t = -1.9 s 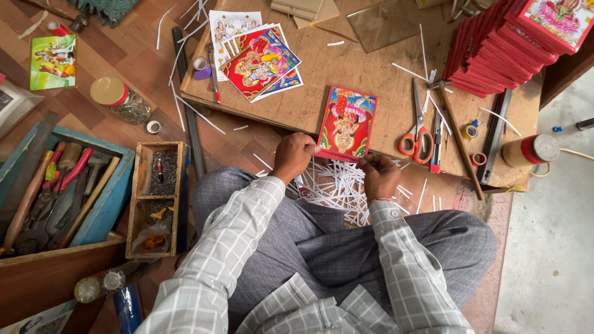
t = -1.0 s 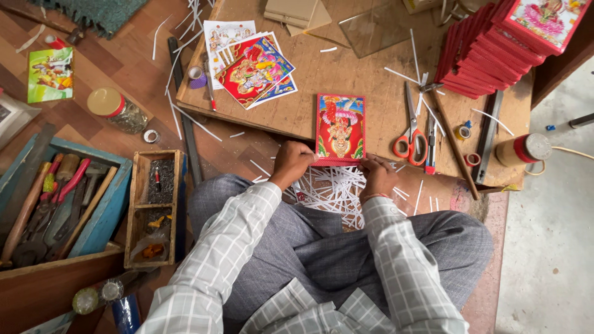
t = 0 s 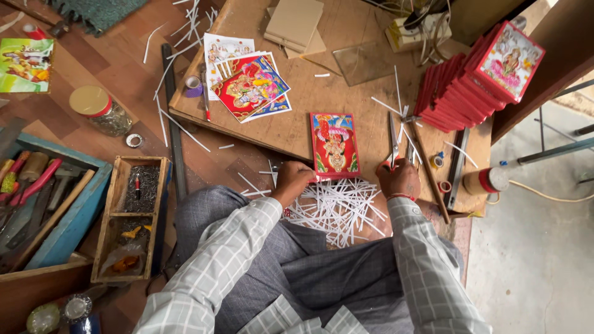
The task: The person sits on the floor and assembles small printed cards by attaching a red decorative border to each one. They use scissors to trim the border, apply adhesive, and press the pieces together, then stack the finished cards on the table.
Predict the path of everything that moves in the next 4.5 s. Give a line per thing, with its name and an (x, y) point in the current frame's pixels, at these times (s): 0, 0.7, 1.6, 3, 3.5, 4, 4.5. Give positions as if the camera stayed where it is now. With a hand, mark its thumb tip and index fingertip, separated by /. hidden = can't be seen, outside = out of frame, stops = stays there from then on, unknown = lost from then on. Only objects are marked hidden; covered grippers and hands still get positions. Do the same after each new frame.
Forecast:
red-bordered deity card: (335, 145) (333, 145) (333, 145) (337, 144) (339, 148) (351, 147) (355, 140)
orange-handled scissors: (394, 153) (388, 165) (316, 220) (396, 175) stops
left hand: (314, 173)/(314, 174) (313, 171)/(312, 174) (309, 171)/(311, 176) (287, 131)/(275, 103) (292, 135)/(288, 124) (297, 137)/(295, 130) (348, 137)/(341, 118)
right hand: (382, 166)/(396, 164) (383, 167)/(381, 174) (313, 223)/(307, 223) (340, 173)/(347, 164) (339, 174)/(339, 174) (346, 163)/(343, 163) (377, 148)/(382, 149)

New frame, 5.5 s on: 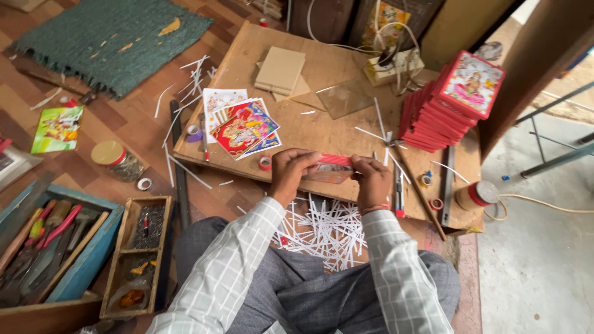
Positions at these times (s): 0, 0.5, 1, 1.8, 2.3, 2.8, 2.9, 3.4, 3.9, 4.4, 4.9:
blue and red utility knife: (398, 192) (398, 192) (398, 192) (371, 176) (346, 188) (344, 189) (345, 189) (344, 188) (343, 187) (338, 177) (321, 191)
right hand: (357, 158)/(354, 157) (330, 172)/(327, 156) (404, 176)/(408, 176) (368, 202)/(375, 182) (347, 211)/(352, 191) (347, 210)/(351, 191) (346, 210)/(350, 191) (346, 209)/(350, 190) (345, 209)/(349, 191) (347, 198)/(349, 179) (329, 215)/(336, 193)

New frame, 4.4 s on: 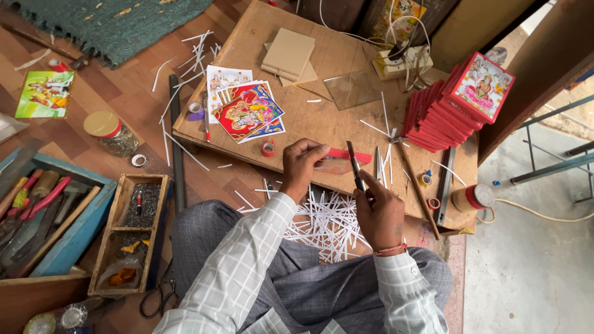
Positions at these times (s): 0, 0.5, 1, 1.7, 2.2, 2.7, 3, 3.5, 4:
red-bordered deity card: (342, 161) (339, 161) (340, 161) (340, 159) (338, 160) (340, 158) (340, 155) (339, 157) (323, 153)
blue and red utility knife: (355, 169) (341, 182) (340, 181) (394, 174) (406, 189) stops
left hand: (325, 147)/(324, 152) (324, 146)/(323, 152) (325, 147)/(323, 153) (326, 141)/(324, 146) (333, 146)/(331, 149) (336, 141)/(331, 149) (336, 154)/(339, 134) (333, 150)/(330, 141) (310, 136)/(302, 122)
right hand: (358, 191)/(361, 172) (338, 206)/(347, 185) (333, 204)/(344, 179) (391, 170)/(402, 169) (361, 153)/(358, 150) (353, 159)/(359, 148) (351, 151)/(355, 142) (353, 155)/(360, 148) (331, 151)/(334, 147)

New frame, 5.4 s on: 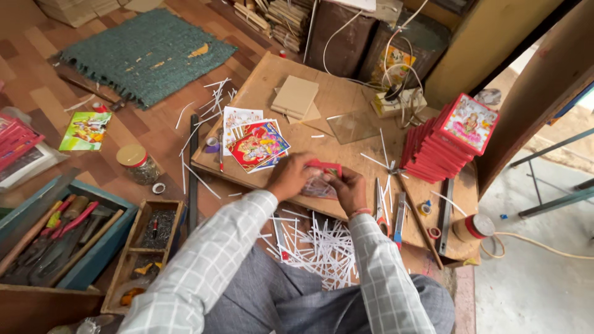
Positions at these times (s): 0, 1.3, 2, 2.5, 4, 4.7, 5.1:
red-bordered deity card: (321, 180) (344, 178) (342, 177) (340, 181) (339, 186) (340, 184) (343, 183)
left hand: (319, 172)/(314, 161) (332, 175)/(340, 163) (332, 173)/(341, 163) (336, 174)/(341, 151) (335, 175)/(342, 166) (339, 175)/(335, 171) (334, 180)/(330, 176)
right hand: (327, 178)/(327, 173) (310, 213)/(326, 197) (307, 209)/(319, 193) (352, 176)/(353, 160) (347, 179)/(348, 172) (351, 179)/(355, 171) (363, 187)/(365, 179)

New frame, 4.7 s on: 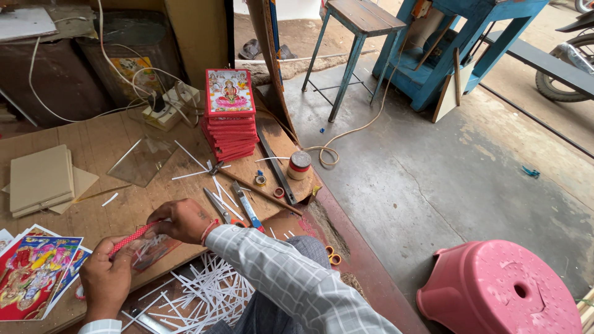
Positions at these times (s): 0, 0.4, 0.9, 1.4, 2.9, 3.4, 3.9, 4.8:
red-bordered deity card: (147, 247) (150, 243) (147, 236) (168, 153) (212, 98) stops
tan backing board: (40, 178) (40, 178) (40, 178) (40, 178) (40, 178) (40, 174) (136, 243) (134, 262)
left hand: (134, 242)/(129, 241) (137, 249)/(132, 247) (140, 243)/(139, 238) (125, 269)/(129, 267) (95, 270)/(100, 273) (78, 273)/(87, 273) (78, 290)/(39, 287) (13, 300)/outside
right hand: (152, 235)/(151, 222) (170, 231)/(167, 221) (176, 236)/(173, 230) (209, 165)/(204, 174) (51, 203)/(69, 194) (46, 184)/(52, 184) (103, 220)/(95, 219) (159, 288)/(143, 273)

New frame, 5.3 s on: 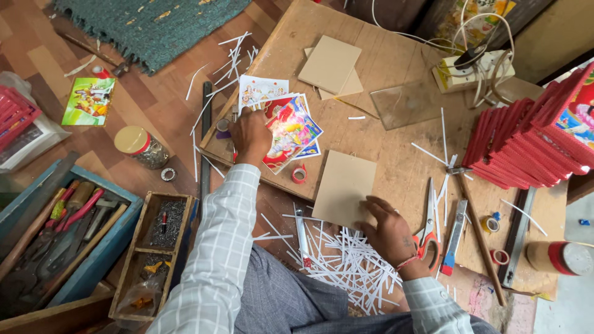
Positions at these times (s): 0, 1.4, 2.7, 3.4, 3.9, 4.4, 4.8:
printed picture of deity couple: (289, 132) (346, 190) stops
left hand: (266, 126)/(264, 117) (322, 219)/(328, 197) (320, 212)/(328, 198) (320, 214)/(323, 207) (321, 216)/(321, 208) (327, 214)/(329, 200) (334, 221)/(330, 197)
right hand: (357, 222)/(362, 201) (353, 234)/(360, 211) (354, 230)/(361, 207) (351, 233)/(359, 209) (350, 233)/(359, 210) (371, 142)/(378, 128) (388, 141)/(398, 140)

